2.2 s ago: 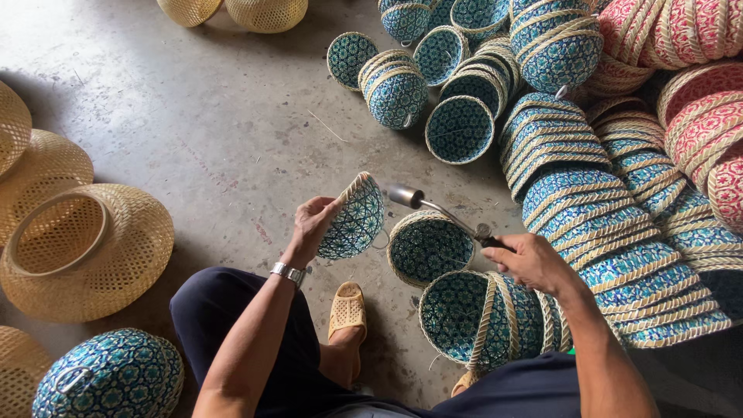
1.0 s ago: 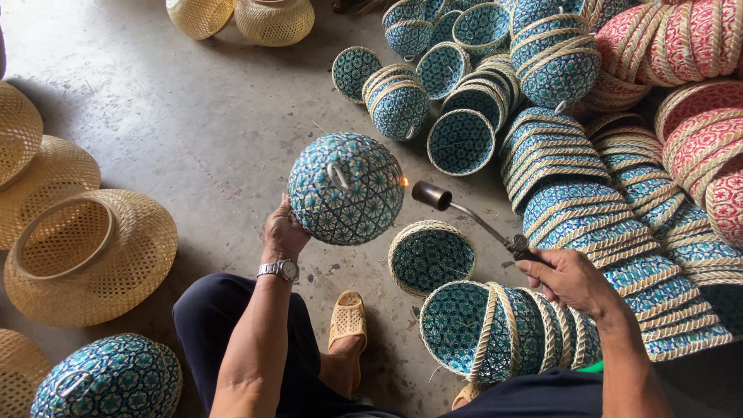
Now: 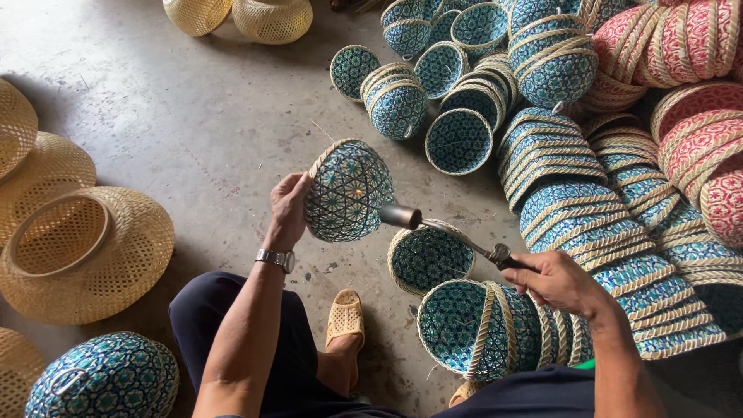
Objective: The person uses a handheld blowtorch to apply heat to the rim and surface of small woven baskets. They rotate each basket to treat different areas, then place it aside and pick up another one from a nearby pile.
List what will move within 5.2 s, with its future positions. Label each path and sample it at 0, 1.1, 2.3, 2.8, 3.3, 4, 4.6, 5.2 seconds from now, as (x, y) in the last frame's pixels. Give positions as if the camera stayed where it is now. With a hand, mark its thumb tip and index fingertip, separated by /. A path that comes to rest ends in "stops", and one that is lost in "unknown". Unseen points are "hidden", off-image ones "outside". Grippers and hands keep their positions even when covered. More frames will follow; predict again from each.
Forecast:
handheld gas blowtorch: (464, 239) (437, 235) hidden hidden hidden (561, 188) (564, 202) (501, 225)
small blue patterned woven basket: (348, 192) (358, 201) outside (61, 406) (129, 327) stops
small blue patterned woven basket: (454, 324) (454, 324) (454, 324) (454, 324) (454, 324) (454, 324) (444, 308) (377, 186)
left hand: (306, 175)/(315, 174) (331, 193)/(339, 185) outside outside (91, 366)/outside (462, 291)/(448, 283) (417, 301)/(420, 283) (334, 203)/(331, 188)
right hand: (511, 274)/(500, 269) (481, 270)/(477, 263) unknown

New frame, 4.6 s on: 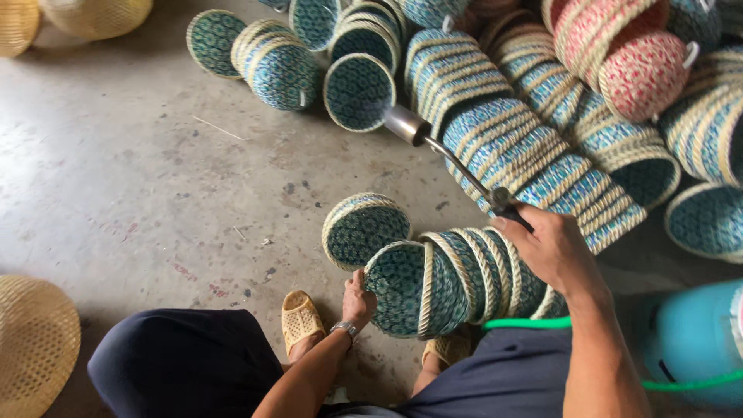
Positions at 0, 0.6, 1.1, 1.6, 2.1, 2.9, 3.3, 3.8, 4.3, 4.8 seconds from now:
handheld gas blowtorch: (462, 170) (411, 210) (385, 205) (386, 202) (381, 198) (357, 209) (379, 188) (403, 140) (388, 163) (344, 233)
small blue patterned woven basket: (397, 288) (272, 203) (254, 198) (264, 208) (282, 216) (317, 208) (297, 208) (372, 227) (365, 250) (321, 218)
left hand: (367, 294)/(365, 274) (232, 240)/(221, 224) (211, 231)/(200, 217) (215, 228)/(207, 208) (237, 227)/(230, 207) (278, 238)/(270, 217) (296, 259)/(276, 235) (337, 263)/(319, 248) (309, 257)/(321, 247) (298, 255)/(299, 239)
right hand: (497, 221)/(505, 215) (458, 241)/(463, 234) (426, 243)/(437, 241) (423, 237)/(439, 236) (414, 232)/(429, 231) (399, 239)/(411, 232) (415, 234)/(430, 230) (419, 204)/(435, 206) (415, 215)/(430, 210) (389, 253)/(395, 241)

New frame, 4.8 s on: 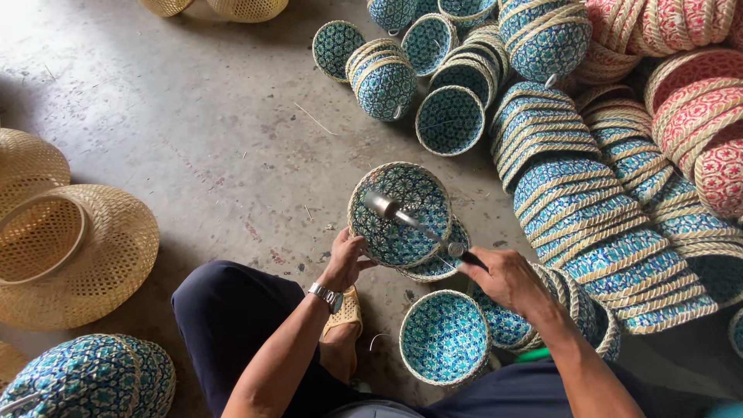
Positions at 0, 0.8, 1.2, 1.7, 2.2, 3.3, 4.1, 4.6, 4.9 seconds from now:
handheld gas blowtorch: (425, 231) (423, 219) (414, 243) (441, 233) (454, 215) (465, 206) (490, 212) (458, 223) (435, 223)
small blue patterned woven basket: (399, 215) (395, 205) (371, 193) (348, 183) (351, 182) (364, 195) (362, 199) (325, 197) (322, 196)
left hand: (368, 240)/(371, 228) (367, 243)/(359, 222) (352, 235)/(334, 207) (336, 231)/(323, 211) (335, 228)/(321, 209) (323, 204)/(330, 202) (321, 181)/(322, 174) (336, 166)/(333, 143) (331, 182)/(313, 155)
right hand: (464, 262)/(470, 254) (453, 259)/(462, 255) (456, 271)/(464, 271) (475, 272)/(485, 269) (481, 261)/(494, 262) (495, 250)/(510, 264) (523, 264)/(523, 272) (506, 270)/(500, 267) (477, 264)/(475, 266)

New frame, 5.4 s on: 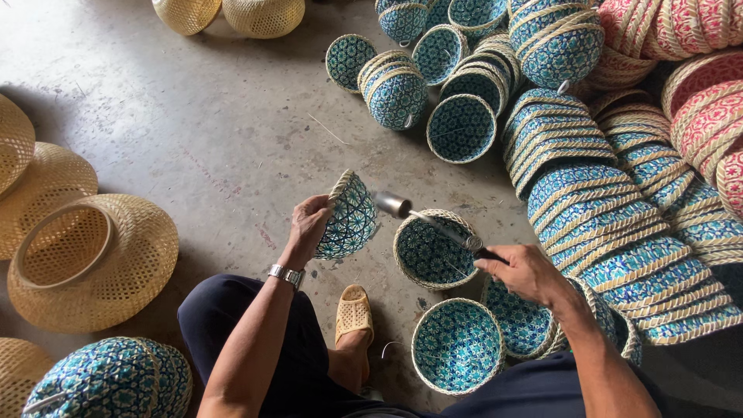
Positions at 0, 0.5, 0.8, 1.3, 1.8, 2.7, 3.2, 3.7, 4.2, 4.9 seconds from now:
handheld gas blowtorch: (440, 228) (454, 212) (464, 211) (463, 210) (473, 209) (467, 211) (454, 225) (463, 213) (450, 212) (438, 237)
small blue patterned woven basket: (345, 216) (348, 209) (344, 205) (331, 181) (331, 179) (325, 169) (326, 167) (333, 181) (358, 194) (339, 188)
left hand: (331, 205)/(336, 198) (326, 200)/(329, 193) (306, 189)/(313, 182) (268, 180)/(281, 172) (268, 180)/(282, 173) (263, 177)/(277, 168) (266, 175)/(282, 167) (289, 171)/(297, 164) (336, 203)/(339, 193) (302, 207)/(306, 201)
right hand: (480, 263)/(482, 268) (491, 256)/(488, 253) (503, 257)/(501, 250) (506, 258)/(506, 264) (511, 256)/(508, 258) (508, 260)/(503, 258) (500, 264)/(497, 272) (507, 258)/(502, 252) (485, 255)/(486, 251) (482, 272)/(482, 266)

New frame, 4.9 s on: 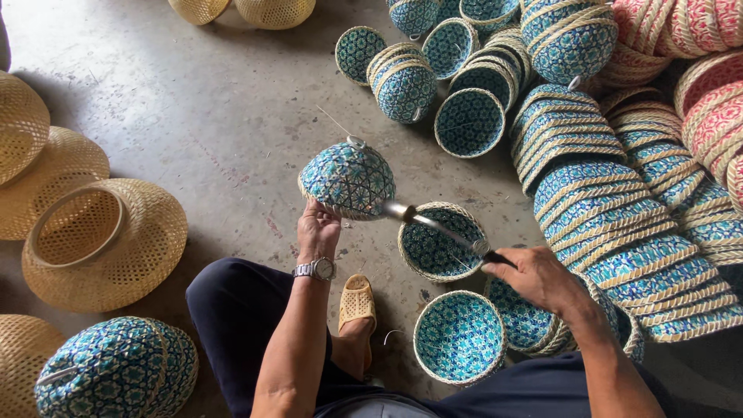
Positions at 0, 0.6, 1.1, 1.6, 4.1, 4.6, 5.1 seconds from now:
handheld gas blowtorch: (445, 231) (449, 236) (482, 197) (484, 215) hidden (493, 175) (522, 164)
small blue patterned woven basket: (347, 181) (348, 170) (361, 184) (353, 179) (68, 382) (116, 324) (116, 324)
left hand: (311, 198)/(315, 193) (305, 189)/(311, 177) (319, 181)/(325, 171) (302, 175)/(311, 166) (117, 362)/(25, 371) (114, 336)/(21, 339) (414, 264)/(415, 253)
right hand: (488, 267)/(488, 261) (495, 269)/(494, 267) (524, 245)/(522, 250) (522, 253)/(523, 260) unknown

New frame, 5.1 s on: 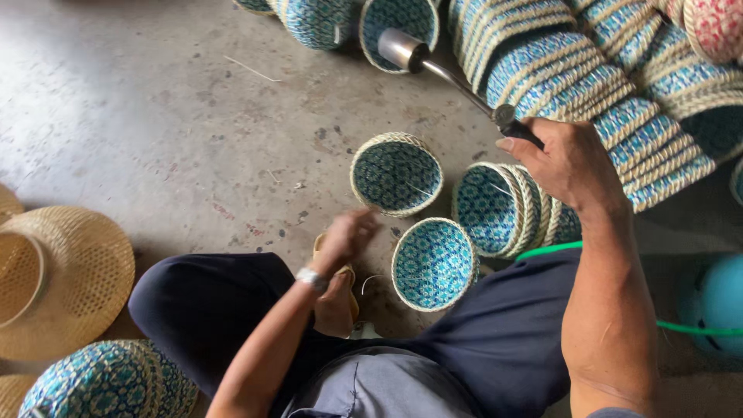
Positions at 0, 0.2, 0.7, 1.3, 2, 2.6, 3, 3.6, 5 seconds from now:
handheld gas blowtorch: (461, 88) (482, 89) (494, 96) (430, 144) (419, 147) (417, 157) (423, 137) (396, 160) (383, 158)
small blue patterned woven basket: (434, 264) (434, 264) (424, 254) (298, 166) (272, 148) (256, 136) (270, 158) (289, 161) (304, 163)
left hand: (381, 227)/(380, 214) (451, 280)/(439, 263) (422, 267)/(423, 260) (239, 158)/(252, 169) (194, 163)/(215, 149) (187, 164)/(208, 150) (191, 145)/(212, 146) (237, 168)/(251, 169) (273, 170)/(280, 163)
right hand: (503, 144)/(521, 139) (515, 143)/(536, 139) (529, 149)/(551, 149) (485, 175)/(483, 162) (471, 178)/(473, 181) (469, 183)/(470, 188) (478, 172)/(475, 179) (455, 183)/(455, 183) (434, 185)/(435, 180)

